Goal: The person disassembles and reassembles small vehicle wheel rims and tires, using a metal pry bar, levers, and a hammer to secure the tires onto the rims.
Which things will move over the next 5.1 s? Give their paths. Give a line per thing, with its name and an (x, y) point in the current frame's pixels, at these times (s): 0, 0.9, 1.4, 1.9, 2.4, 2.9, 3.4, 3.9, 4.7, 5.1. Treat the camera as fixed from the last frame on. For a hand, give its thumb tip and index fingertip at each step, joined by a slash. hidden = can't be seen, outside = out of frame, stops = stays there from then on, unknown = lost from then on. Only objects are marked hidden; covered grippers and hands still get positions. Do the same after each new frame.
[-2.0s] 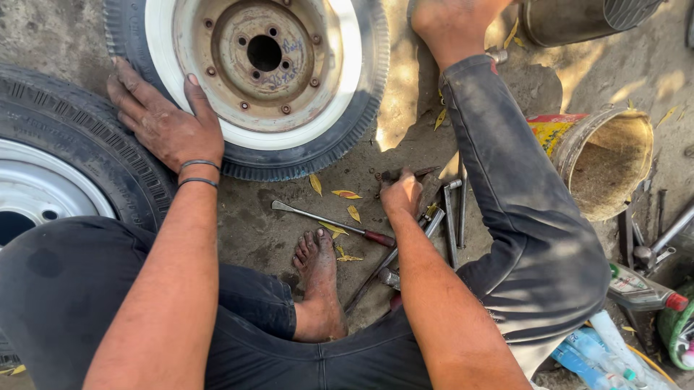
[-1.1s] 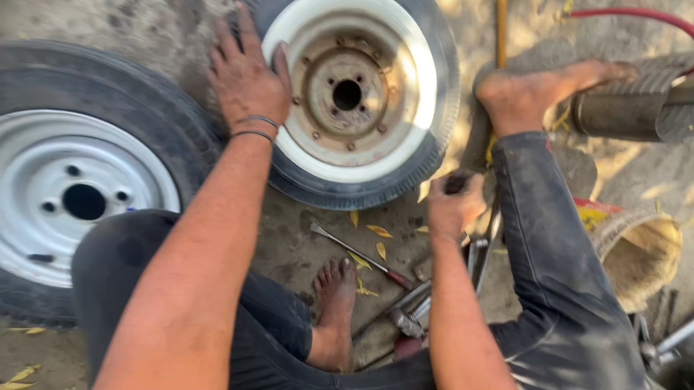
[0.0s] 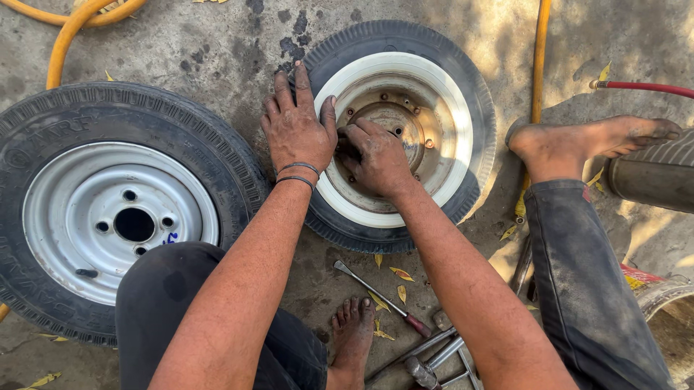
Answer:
small tire with white rim: (384, 135) (384, 135) (384, 135) (382, 228) (414, 266) (417, 259) stops
left hand: (329, 99)/(297, 66) (325, 145)/(295, 113) (326, 167)/(296, 143) unknown
right hand: (346, 159)/(347, 137) (340, 197)/(344, 182) (402, 238)/(411, 237) (455, 246)/(460, 245) (419, 319)/(433, 308) (432, 318)/(442, 310) (431, 309)/(440, 300) (464, 287)/(470, 288) (372, 222)/(381, 220) (377, 238)/(377, 231)

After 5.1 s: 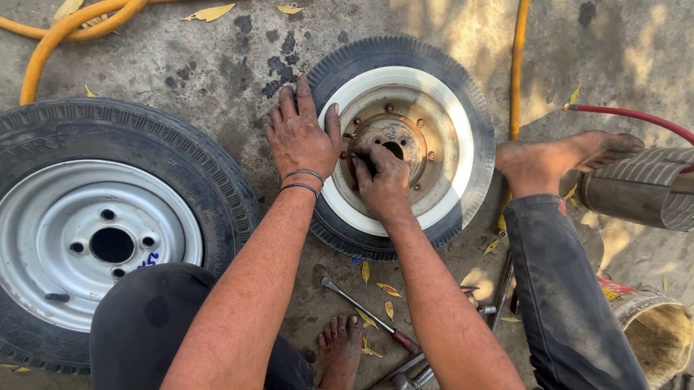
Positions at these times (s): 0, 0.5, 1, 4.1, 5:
left hand: (333, 107)/(299, 77) (325, 118)/(291, 88) (323, 127)/(290, 96) unknown
right hand: (357, 160)/(357, 151) (338, 167)/(341, 158) (338, 180)/(342, 171) (420, 308)/(429, 300) (355, 176)/(366, 164)

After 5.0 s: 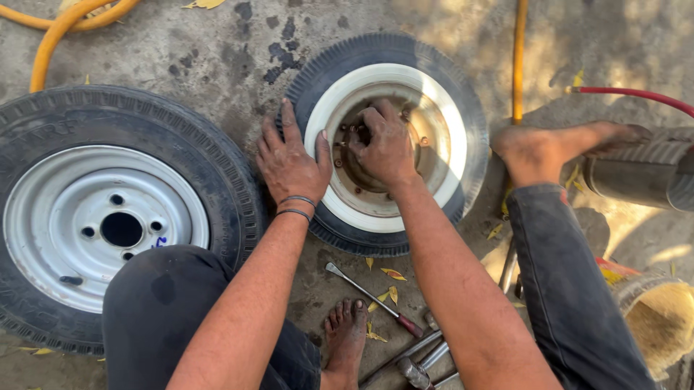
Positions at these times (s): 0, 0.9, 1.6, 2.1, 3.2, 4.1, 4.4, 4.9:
worn wooden block: (461, 319) (461, 319) (461, 319) (461, 319) (461, 319) (461, 319) (461, 319) (482, 344)
stubby maroon-handled tool: outside outside outside outside outside outside (430, 389) (447, 376)
left hand: (322, 133)/(282, 100) (314, 137)/(277, 105) (311, 140)/(272, 107) (306, 144)/(268, 111) (273, 161)/(230, 128) (275, 172)/(234, 139) (282, 178)/(238, 142) (276, 177)/(233, 146)
right hand: (353, 137)/(364, 124) (339, 138)/(350, 125) (336, 141)/(347, 124) (331, 145)/(340, 128) (414, 377)/(419, 389) (410, 384)/(426, 385) (439, 308)/(459, 317) (461, 340)/(481, 335)

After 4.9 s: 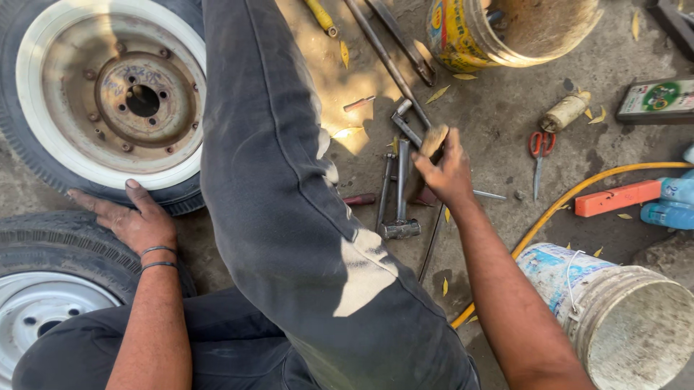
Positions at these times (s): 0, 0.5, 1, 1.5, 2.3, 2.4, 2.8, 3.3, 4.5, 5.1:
long T-handle socket wrench: (444, 206) (444, 206) (444, 206) (447, 195) (87, 219) hidden outside outside outside (48, 167)
worn wooden block: (433, 142) (461, 77) (494, 1) (494, 1) hidden hidden hidden hidden hidden hidden
stubby maroon-handled tool: (426, 196) (417, 200) (538, 77) outside stops
left hand: (133, 184)/(70, 195) (133, 183)/(70, 193) (136, 184)/(69, 192) (141, 177)/(71, 187) (228, 186)/(178, 127) (219, 178)/(180, 127) (246, 173)/(191, 140) (240, 154)/(196, 121) (69, 99)/(46, 93) (130, 59)/outside
right hand: (410, 157)/(431, 135) (410, 212)/(419, 185) (511, 77)/(523, 74) (431, 214)/(444, 208) unknown

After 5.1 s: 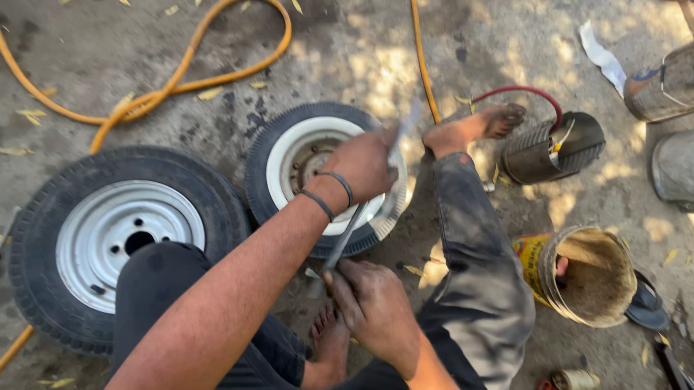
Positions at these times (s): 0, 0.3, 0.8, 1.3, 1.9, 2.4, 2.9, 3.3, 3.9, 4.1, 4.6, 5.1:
long T-handle socket wrench: (365, 200) (361, 183) (376, 180) (370, 208) (369, 189) (356, 168) (398, 170) (362, 169) (387, 150) (362, 160) (386, 164) (393, 176)
left hand: (390, 175)/(402, 139) (414, 218)/(411, 205) (407, 194)/(431, 182) (405, 163)/(408, 122) (407, 131)/(381, 83) (429, 157)/(420, 137) (405, 187)/(411, 185) (404, 138)/(406, 120) (405, 181)/(396, 119) (394, 183)/(378, 131) (427, 124)/(418, 119) (401, 216)/(383, 148)
right hand: (339, 275)/(348, 280) (440, 184)/(452, 199) (432, 202)/(445, 198) (365, 280)/(371, 283) (357, 270)/(360, 280) (424, 193)/(428, 210) (439, 160)/(439, 160) (407, 214)/(410, 216) (410, 93)/(405, 85) (419, 108)/(418, 112) (408, 212)/(404, 240) (438, 167)/(436, 164)

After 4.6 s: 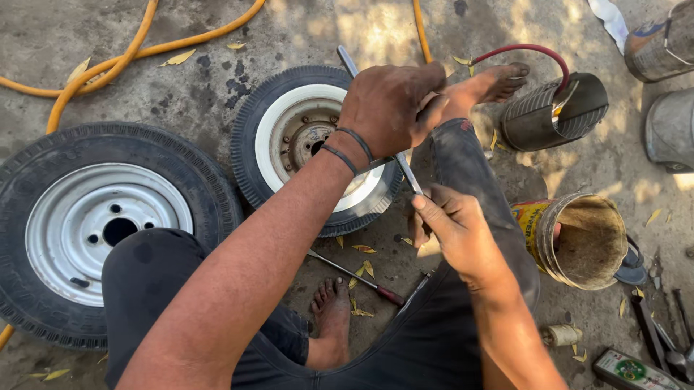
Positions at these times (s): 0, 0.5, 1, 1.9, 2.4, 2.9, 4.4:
long T-handle socket wrench: (390, 146) (400, 162) (403, 160) (382, 155) (378, 165) (384, 159) (333, 66)
left hand: (435, 100)/(425, 95) (408, 203)/(388, 131) (294, 140)/(279, 108) (385, 26)/(380, 12) (394, 21)/outside (246, 157)/(235, 146) (261, 157)/(257, 155)
right hand: (417, 200)/(412, 228) (452, 153)/(449, 148) (427, 122)/(432, 128) (384, 203)/(383, 229) (391, 190)/(388, 195) (370, 177)/(371, 166) (324, 75)/(313, 38)

